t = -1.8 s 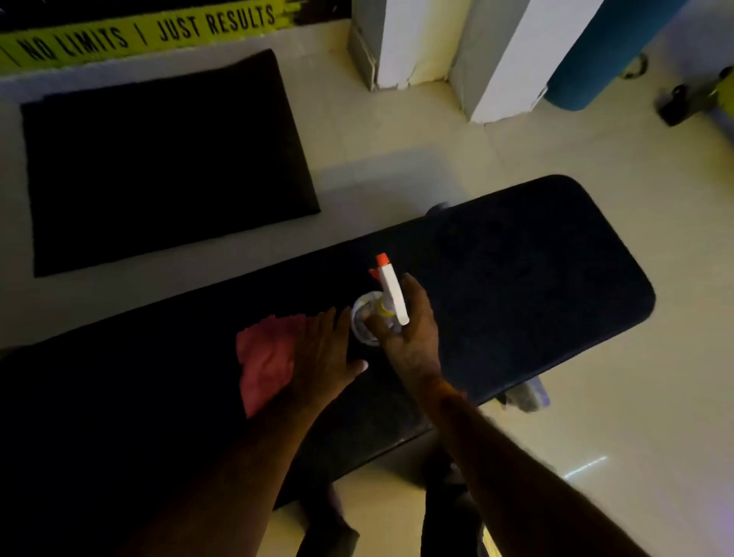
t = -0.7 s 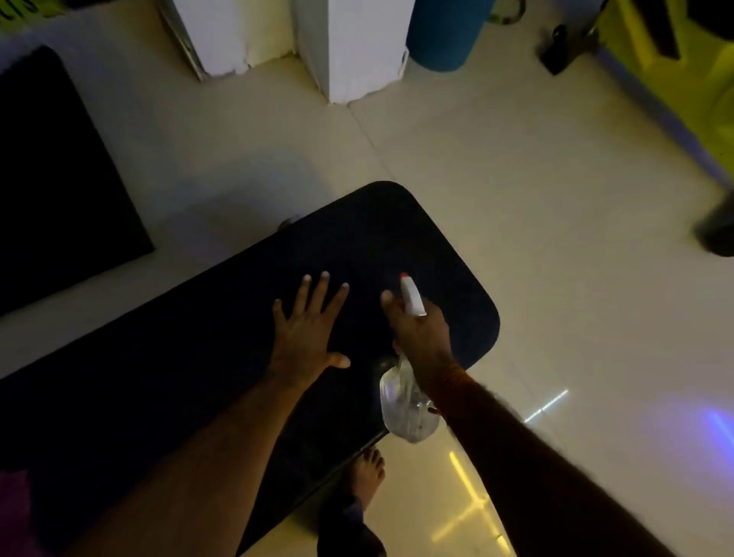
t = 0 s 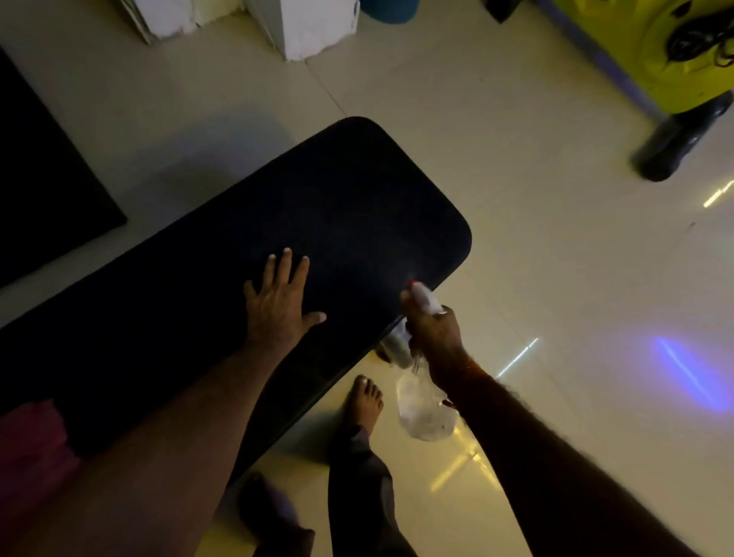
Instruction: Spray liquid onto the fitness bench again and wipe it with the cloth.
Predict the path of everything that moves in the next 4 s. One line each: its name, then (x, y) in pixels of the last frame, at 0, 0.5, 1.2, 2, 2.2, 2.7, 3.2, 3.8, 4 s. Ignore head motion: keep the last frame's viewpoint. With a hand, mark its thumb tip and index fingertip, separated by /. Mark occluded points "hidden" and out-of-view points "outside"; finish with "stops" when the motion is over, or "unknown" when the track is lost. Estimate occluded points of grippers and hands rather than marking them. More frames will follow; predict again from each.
clear spray bottle with white and red nozzle: (427, 368) (278, 395) (344, 447) (155, 414) (66, 436) outside outside outside outside
pinkish-red cleaning cloth: (32, 459) (32, 459) (32, 459) (52, 451) (76, 433) (6, 494) outside (141, 452) (193, 368)
left hand: (326, 314)/(304, 254) (208, 405)/(160, 340) (196, 445)/(136, 397) (33, 469)/outside outside outside outside (44, 493)/(33, 492) (111, 391)/(98, 382)
right hand: (404, 287)/(406, 293) (221, 331)/(228, 319) (267, 416)/(277, 408) (91, 389)/(118, 369) outside/(28, 381) outside outside (106, 423)/(143, 430) (157, 350)/(185, 366)

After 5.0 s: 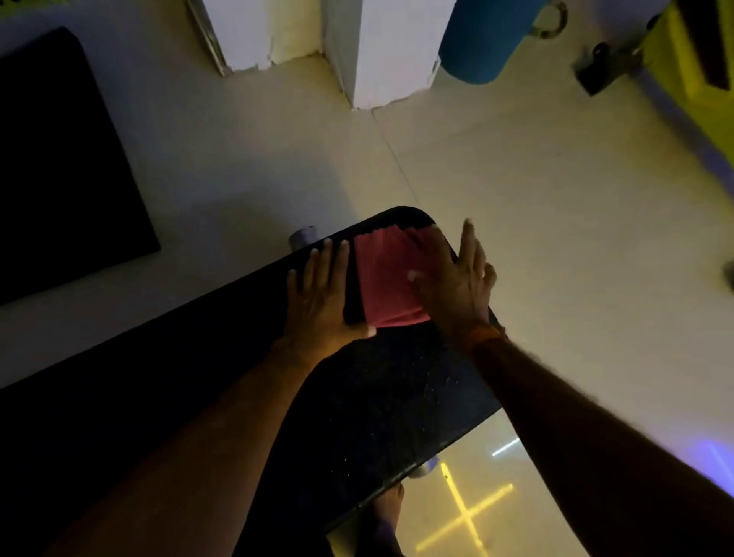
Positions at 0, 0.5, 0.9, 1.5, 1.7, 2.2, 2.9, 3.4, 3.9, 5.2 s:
pinkish-red cleaning cloth: (400, 276) (402, 257) (395, 247) (409, 297) (420, 282) (433, 304) (469, 361) (486, 370) (466, 389) (289, 348)
left hand: (381, 332)/(340, 245) (374, 355)/(334, 260) (374, 355)/(336, 260) (374, 356)/(335, 259) (374, 356)/(336, 258) (406, 388)/(373, 288) (432, 413)/(401, 314) (418, 448)/(401, 347) (399, 463)/(391, 361) (268, 436)/(229, 332)
right hand: (411, 277)/(431, 231) (367, 256)/(380, 223) (373, 256)/(369, 220) (392, 312)/(385, 277) (401, 288)/(404, 252) (427, 315)/(426, 278) (462, 377)/(462, 339) (473, 380)/(487, 346) (457, 396)/(474, 361) (291, 367)/(283, 323)

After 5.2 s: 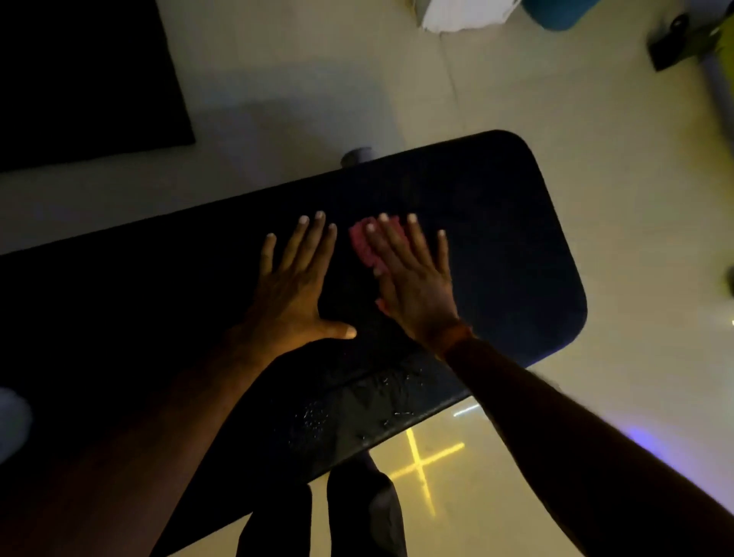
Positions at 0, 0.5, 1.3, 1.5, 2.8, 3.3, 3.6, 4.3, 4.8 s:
pinkish-red cleaning cloth: (381, 253) (392, 182) (293, 295) (317, 268) (366, 382) (227, 431) (203, 421) (158, 301) (101, 261)
left hand: (356, 335)/(326, 223) (331, 319)/(275, 215) (305, 359)/(226, 264) (310, 389)/(236, 291) (286, 493)/(230, 399) (206, 503)/(145, 425) (192, 473)/(139, 411) (204, 399)/(105, 339) (197, 399)/(89, 353)
right hand: (380, 273)/(379, 225) (371, 196)/(390, 158) (318, 321)/(282, 281) (318, 299)/(303, 254) (342, 402)/(367, 357) (233, 456)/(213, 410) (211, 447)/(184, 407) (179, 319)/(145, 280) (100, 298)/(77, 250)

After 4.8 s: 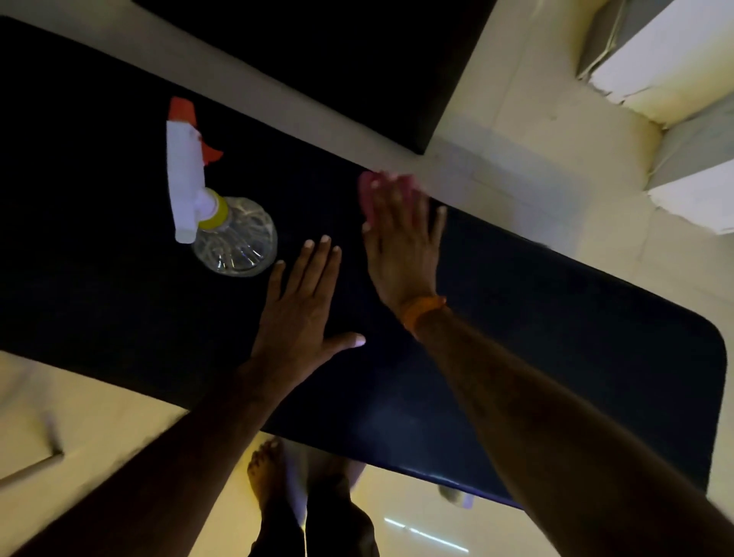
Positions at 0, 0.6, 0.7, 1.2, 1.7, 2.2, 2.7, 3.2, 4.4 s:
pinkish-red cleaning cloth: (388, 201) (354, 221) (313, 292) (333, 305) (279, 366) (269, 344) (342, 346) (371, 326) (344, 208)
left hand: (365, 337)/(330, 250) (317, 359)/(280, 289) (306, 364)/(273, 295) (266, 383)/(249, 308) (230, 380)/(233, 323) (219, 372)/(225, 317) (270, 364)/(270, 309) (331, 360)/(317, 294) (341, 346)/(299, 278)
right hand: (368, 222)/(379, 183) (344, 241)/(352, 202) (317, 320)/(305, 277) (334, 324)/(345, 282) (281, 392)/(286, 350) (258, 365)/(272, 323) (338, 356)/(355, 316) (368, 351)/(375, 308) (348, 230)/(345, 187)

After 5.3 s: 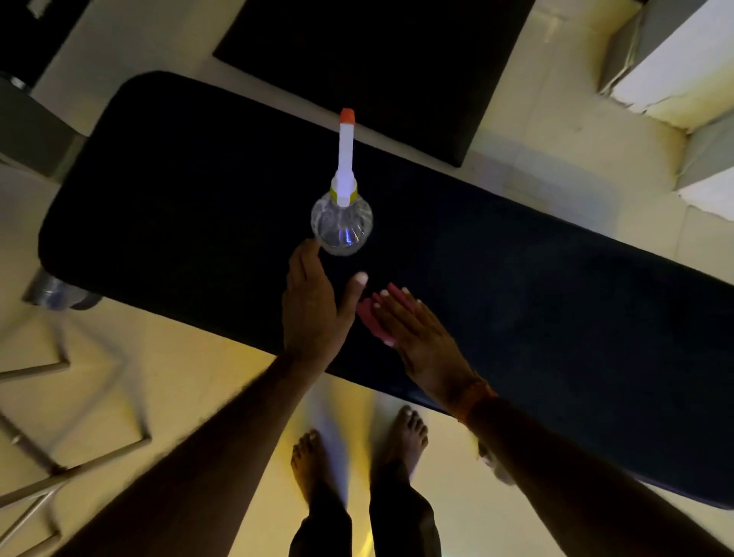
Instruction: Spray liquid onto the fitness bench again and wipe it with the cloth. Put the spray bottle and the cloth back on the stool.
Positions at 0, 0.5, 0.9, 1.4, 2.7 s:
clear spray bottle with white and red nozzle: (343, 202) (341, 205) (120, 355) hidden hidden
pinkish-red cleaning cloth: (384, 314) (407, 296) (355, 382) hidden hidden
left hand: (363, 271)/(318, 241) (361, 199)/(343, 198) (131, 366)/(94, 381) unknown
right hand: (396, 335)/(381, 299) (407, 317)/(413, 283) (355, 451)/(369, 345) unknown

